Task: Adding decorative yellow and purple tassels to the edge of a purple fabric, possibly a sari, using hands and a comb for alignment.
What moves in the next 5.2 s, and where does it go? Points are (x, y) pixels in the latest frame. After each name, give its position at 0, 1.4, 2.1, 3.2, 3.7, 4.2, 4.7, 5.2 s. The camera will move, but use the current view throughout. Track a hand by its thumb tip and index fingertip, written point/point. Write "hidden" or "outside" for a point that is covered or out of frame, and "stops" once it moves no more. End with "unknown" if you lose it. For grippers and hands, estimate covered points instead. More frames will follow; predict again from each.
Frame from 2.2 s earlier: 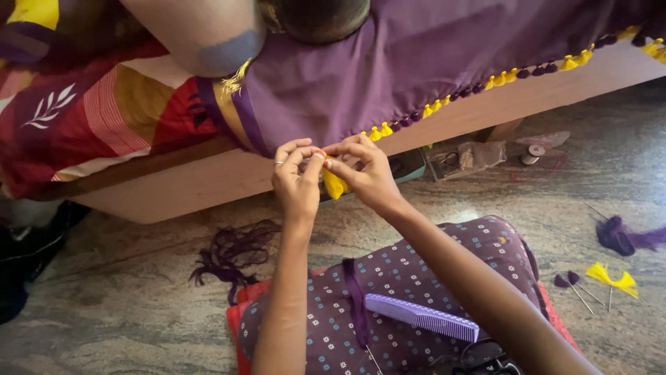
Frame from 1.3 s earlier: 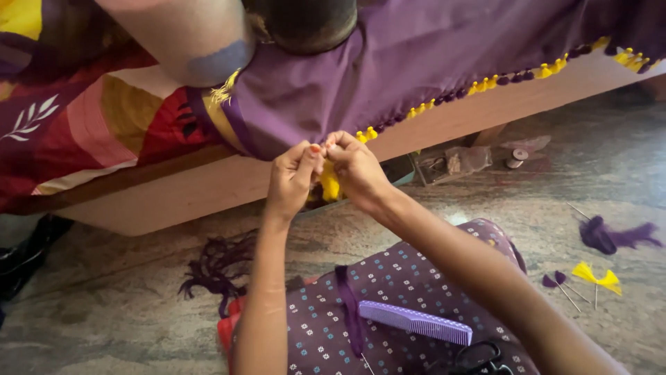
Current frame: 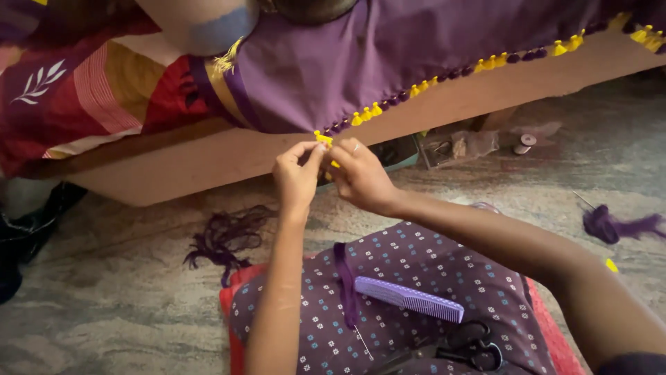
black-handled scissors: (445, 352) (431, 199) (451, 283) (434, 329) (430, 330) (438, 322) (408, 195) (398, 194)
left hand: (320, 142)/(320, 141) (309, 141)/(312, 141) (312, 142)/(315, 144) (303, 148)/(306, 147) (304, 145)/(307, 144) (301, 146)/(304, 146) (301, 146)/(305, 144) (305, 149)/(303, 149)
right hand: (334, 168)/(332, 165) (453, 222)/(466, 226) (452, 297)/(455, 287) (362, 200)/(365, 196) (463, 321)/(455, 312) (485, 327)/(471, 304) (423, 223)/(434, 229) (414, 217)/(424, 222)

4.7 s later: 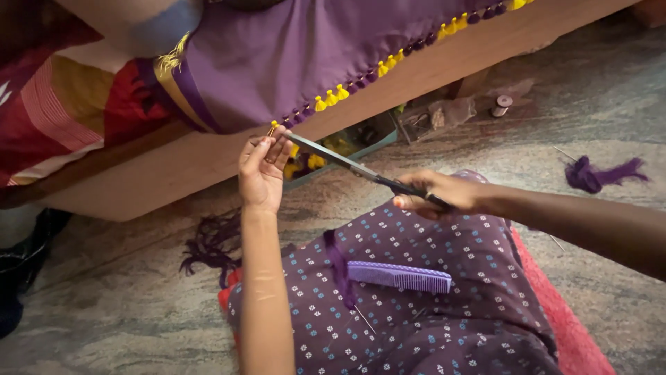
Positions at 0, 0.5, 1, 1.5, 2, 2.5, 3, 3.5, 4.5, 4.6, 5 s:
black-handled scissors: (373, 176) (361, 176) (366, 175) (382, 159) (383, 127) (358, 120) (356, 124) (357, 131) (421, 316) stops
yellow thread bundle: (292, 150) (293, 153) (287, 127) (294, 144) (295, 158) (291, 165) (289, 167) (293, 169) (293, 172) (300, 174) (303, 165)
left hand: (265, 141)/(269, 139) (270, 144)/(269, 144) (278, 140)/(273, 137) (281, 124)/(290, 128) (287, 136)/(298, 135) (287, 143)/(301, 144) (287, 147)/(301, 146) (289, 148)/(300, 149) (293, 157)/(305, 153) (296, 158)/(306, 154) (303, 162)/(311, 158)
right hand: (396, 202)/(409, 207) (386, 198)/(399, 201) (394, 195)/(406, 200) (414, 185)/(434, 170) (421, 157)/(426, 133) (402, 147)/(410, 120) (399, 151)/(413, 124) (394, 158)/(406, 135) (338, 216)/(331, 184) (325, 198)/(326, 191) (359, 206)/(361, 205)

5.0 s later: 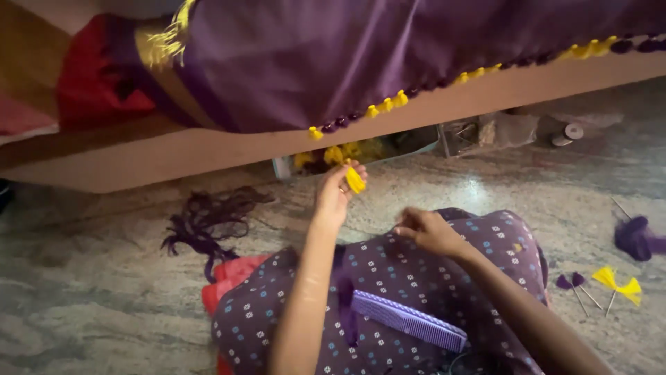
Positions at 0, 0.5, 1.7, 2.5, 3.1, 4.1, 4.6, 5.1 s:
yellow thread bundle: (355, 180) (450, 238) (504, 275) stops
purple sari with tassels: (453, 33) (453, 33) (453, 33) (488, 36) (468, 67) (521, 25) (526, 28) (529, 1)
left hand: (346, 167)/(354, 163) (338, 161)/(342, 159) (333, 146)/(328, 136) (341, 137)/(328, 125) (358, 131)/(347, 129) (328, 120)/(374, 105) (406, 81)/(438, 73) (422, 99)/(426, 97)
right hand: (395, 228)/(396, 227) (446, 251)/(451, 252) (381, 181)/(376, 178) (356, 134)/(366, 123) (404, 114)/(399, 113) (489, 84)/(465, 90) (552, 53)/(529, 57) (556, 61)/(537, 70)

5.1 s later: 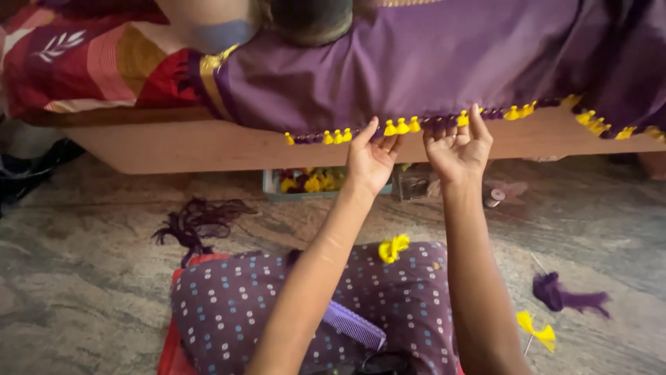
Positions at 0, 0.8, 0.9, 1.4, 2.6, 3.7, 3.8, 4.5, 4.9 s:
purple sari with tassels: (447, 57) (459, 58) (452, 60) (450, 59) (460, 53) (451, 83) (449, 87) (454, 81) (443, 73)
left hand: (374, 122)/(378, 121) (423, 129)/(426, 127) (436, 130)/(440, 128) (408, 111)/(411, 109) (362, 78)/(364, 75) (323, 151)/(324, 151) (327, 148)/(327, 147) (329, 147)/(330, 147) (433, 169)/(453, 184)
right hand: (477, 107)/(464, 112) (487, 120)/(478, 119) (482, 123)/(475, 122) (535, 115)/(523, 119) outside/(664, 105) outside outside (659, 160)/(650, 144) (605, 134)/(602, 128)

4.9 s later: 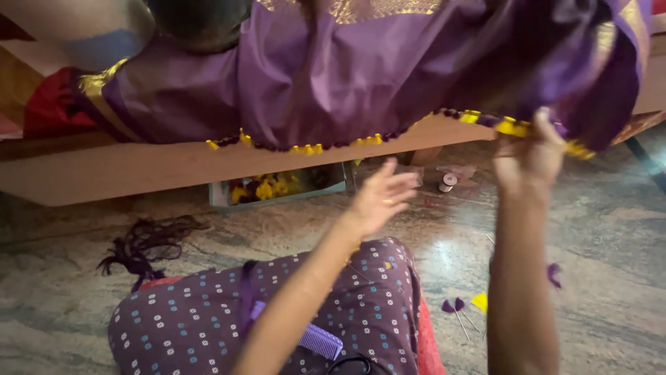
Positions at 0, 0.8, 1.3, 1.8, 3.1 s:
purple sari with tassels: (390, 63) (391, 59) (373, 68) (366, 74) (353, 70)
left hand: (387, 160)/(410, 173) (366, 85)/(376, 94) (340, 110)/(348, 114) (332, 114)/(338, 116) (455, 159)/(456, 160)
right hand: (542, 109)/(539, 103) (552, 149)/(529, 123) (545, 188)/(530, 165) (540, 186)/(527, 171) (497, 196)/(469, 203)

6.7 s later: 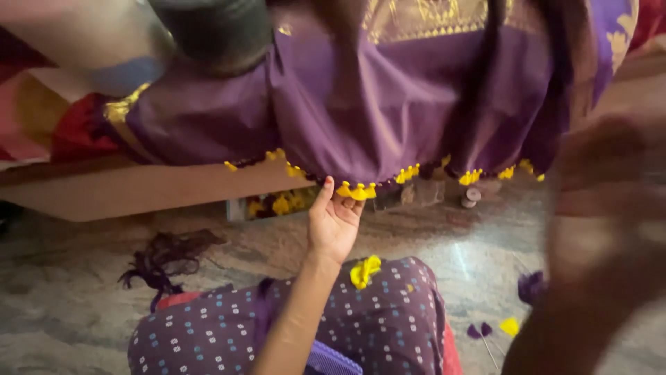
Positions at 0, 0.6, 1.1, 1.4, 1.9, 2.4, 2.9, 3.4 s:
purple sari with tassels: (375, 89) (373, 92) (375, 91) (378, 88) (387, 76) (383, 78) (364, 91) (358, 94)
left hand: (328, 181)/(334, 179) (321, 183)/(334, 185) (305, 180)/(323, 174) (296, 178)/(316, 167) (263, 181)/(283, 168) (230, 190)/(249, 177) (209, 186)/(253, 152) (197, 184)/(260, 152)
right hand: (647, 129)/(633, 133) (430, 178)/(418, 175) (476, 162)/(469, 160) (505, 146)/(496, 143) (528, 137)/(521, 135) (537, 134)/(525, 131) (548, 132)/(531, 135) (548, 133)/(531, 135)

